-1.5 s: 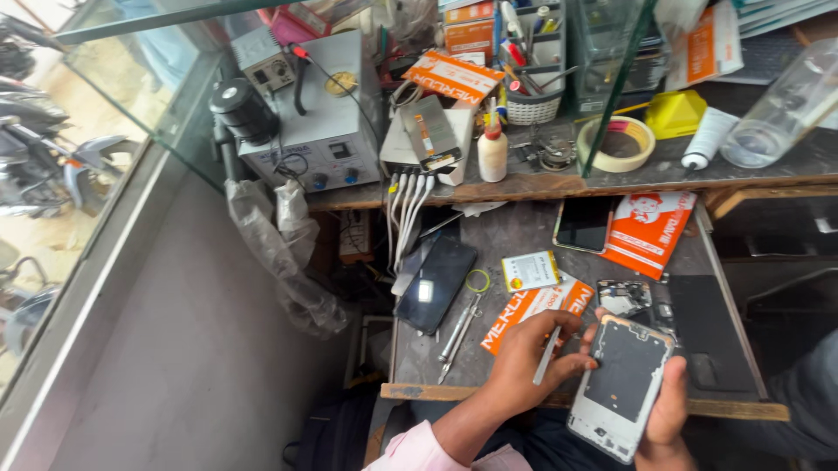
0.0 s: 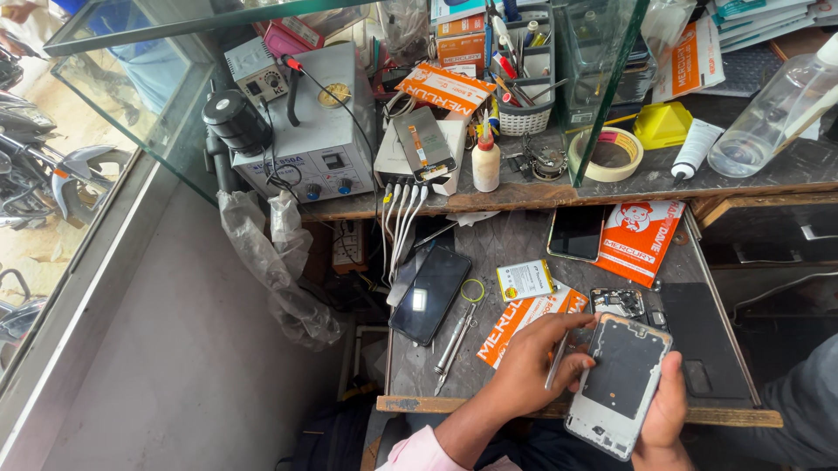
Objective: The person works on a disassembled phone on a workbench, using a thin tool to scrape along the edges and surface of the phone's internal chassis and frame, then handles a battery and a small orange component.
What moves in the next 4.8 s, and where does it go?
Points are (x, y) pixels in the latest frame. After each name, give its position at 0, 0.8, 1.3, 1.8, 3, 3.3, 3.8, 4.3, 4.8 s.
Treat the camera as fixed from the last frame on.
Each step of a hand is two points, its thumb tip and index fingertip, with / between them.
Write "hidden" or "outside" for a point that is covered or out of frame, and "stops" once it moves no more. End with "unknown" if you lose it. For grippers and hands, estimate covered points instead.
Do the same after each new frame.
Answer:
thin metal tweezers: (557, 362) (561, 368) (553, 360) (555, 359) (548, 364) (548, 371) (556, 384) (553, 386) (534, 372)
left hand: (590, 364)/(587, 321) (590, 356)/(587, 347) (591, 337)/(579, 351) (590, 341)/(580, 352) (587, 348)/(579, 348) (579, 359)/(576, 353) (573, 354)/(565, 349) (573, 346)/(560, 346) (560, 344)/(556, 322)
right hand: (682, 353)/(605, 324) (685, 359)/(611, 323) (675, 366)/(599, 326) (676, 369)/(599, 327) (670, 366)/(594, 327) (669, 369)/(600, 333) (659, 360)/(600, 334) (662, 361)/(598, 330) (684, 360)/(602, 317)

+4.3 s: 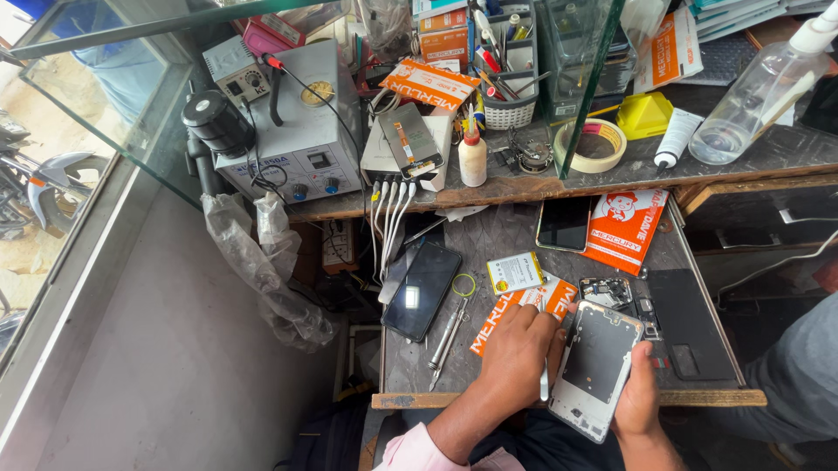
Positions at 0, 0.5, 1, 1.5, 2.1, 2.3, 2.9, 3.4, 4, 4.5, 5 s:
white phone chassis with black panel: (596, 370) (606, 363) (615, 361) (611, 360) (614, 359) (611, 360) (605, 370) (602, 373) (602, 371) (595, 382) (588, 380)
thin metal tweezers: (543, 374) (524, 361) (536, 377) (540, 383) (543, 392) (548, 383) (549, 353) (548, 357) (549, 339) (536, 331) (536, 336)
left hand: (561, 334)/(548, 334) (548, 333)/(544, 311) (567, 364)/(560, 348) (568, 360)/(563, 349) (568, 365)/(569, 358) (574, 352)/(576, 342) (578, 326)/(576, 319) (576, 327)/(575, 323) (576, 323)/(574, 311) (574, 317)/(571, 318) (560, 315)/(562, 311)
right hand: (649, 343)/(586, 317) (670, 342)/(589, 304) (672, 340)/(593, 313) (667, 338)/(593, 313) (669, 341)/(603, 309) (662, 339)/(595, 312) (651, 348)/(596, 321) (650, 350)/(591, 324) (650, 342)/(594, 318) (640, 348)/(570, 333) (627, 348)/(565, 335)

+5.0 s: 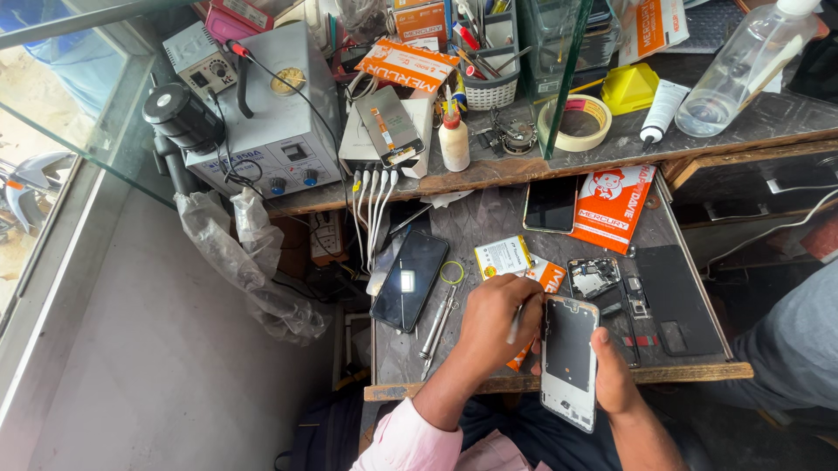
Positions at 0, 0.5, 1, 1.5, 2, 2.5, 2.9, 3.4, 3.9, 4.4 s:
white phone chassis with black panel: (570, 361) (570, 358) (571, 356) (570, 354) (573, 353) (586, 356) stops
thin metal tweezers: (515, 322) (525, 335) (506, 331) (501, 326) (511, 330) (528, 350) (535, 352) (532, 352) (528, 350) (524, 346)
left hand: (537, 300)/(540, 295) (530, 311)/(526, 298) (525, 312)/(524, 285) (522, 311)/(528, 303) (527, 315)/(530, 304) (554, 329)/(553, 316) (558, 333)/(557, 318) (558, 331)/(556, 319) (552, 330)/(552, 317) (547, 321)/(544, 316)
right hand: (606, 329)/(548, 317) (608, 322)/(549, 312) (612, 318)/(549, 306) (611, 315)/(545, 302) (614, 314)/(551, 303) (628, 321)/(563, 312) (627, 326)/(569, 309) (625, 326)/(566, 313) (633, 327)/(566, 315) (624, 329)/(564, 312)

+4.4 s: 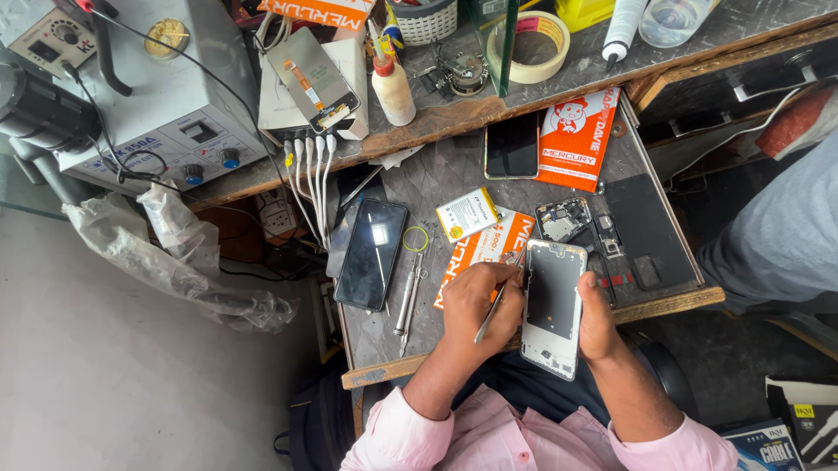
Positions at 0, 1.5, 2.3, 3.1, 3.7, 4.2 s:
white phone chassis with black panel: (553, 309) (545, 293) (556, 293) (551, 295) (554, 289) (548, 298)
thin metal tweezers: (492, 310) (495, 317) (509, 334) (500, 333) (500, 321) (499, 326)
left hand: (513, 280)/(510, 275) (513, 288)/(509, 284) (525, 306)/(520, 300) (516, 305)/(514, 302) (521, 291)/(515, 287) (518, 301)/(514, 295)
right hand: (592, 272)/(530, 260) (581, 253)/(523, 247) (600, 254)/(529, 244) (594, 254)/(526, 244) (587, 247)/(527, 246) (587, 260)/(526, 250)

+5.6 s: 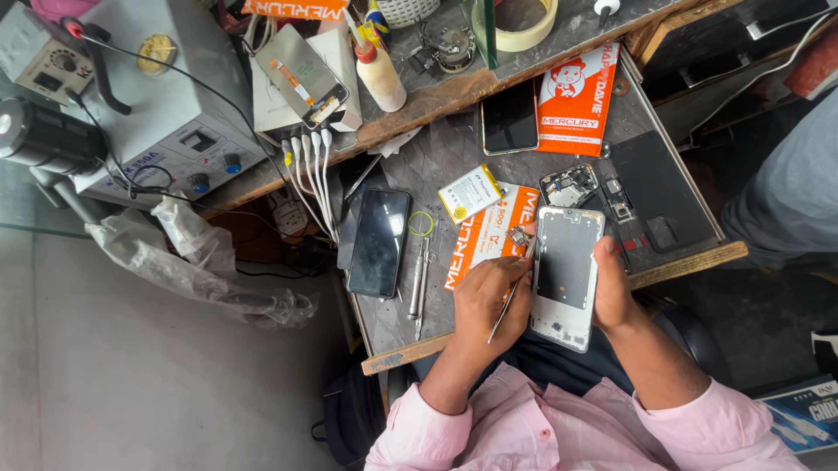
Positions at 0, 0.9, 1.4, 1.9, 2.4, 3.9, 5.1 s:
thin metal tweezers: (505, 309) (513, 323) (518, 329) (519, 339) (527, 326) (509, 320) (513, 333)
left hand: (523, 278)/(523, 268) (534, 289)/(530, 280) (534, 297)/(536, 280) (538, 297)/(540, 278) (540, 287)/(541, 263) (531, 287)/(531, 273) (526, 301)/(528, 285)
right hand: (612, 240)/(540, 230) (621, 254)/(543, 232) (615, 256)/(542, 235) (607, 256)/(539, 240) (603, 263)/(541, 247) (607, 262)/(538, 248) (610, 266)/(541, 240)

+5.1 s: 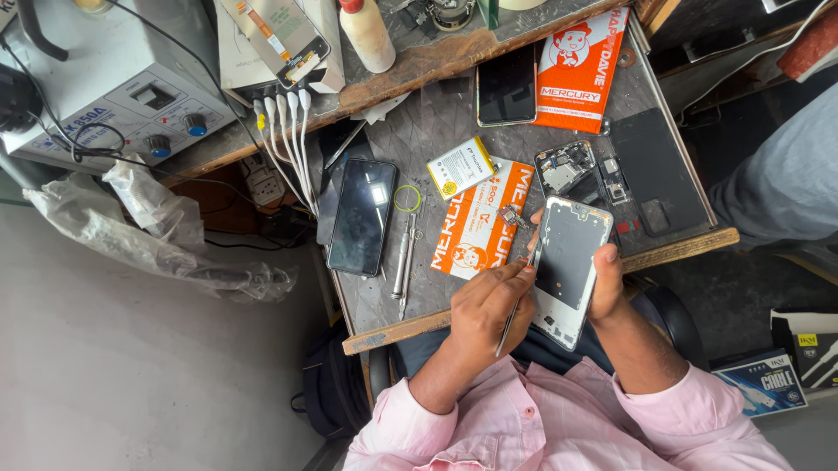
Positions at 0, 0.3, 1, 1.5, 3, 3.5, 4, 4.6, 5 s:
white phone chassis with black panel: (567, 271) (565, 274) (588, 274) (563, 258) (569, 281) stops
thin metal tweezers: (511, 318) (513, 330) (518, 315) (489, 315) (502, 312) (507, 304) stops
left hand: (525, 284)/(529, 269) (531, 290)/(535, 266) (532, 304)/(537, 284) (503, 302)/(503, 281) (518, 284)/(524, 275) (522, 284)/(522, 273) (529, 279)/(529, 269) (530, 279)/(530, 269) (532, 272)/(530, 263)
right hand: (617, 250)/(541, 218) (609, 255)/(538, 222) (601, 243)/(559, 222) (591, 237)/(541, 223) (622, 256)/(536, 228) (628, 258)/(541, 228) (634, 264)/(543, 231) stops

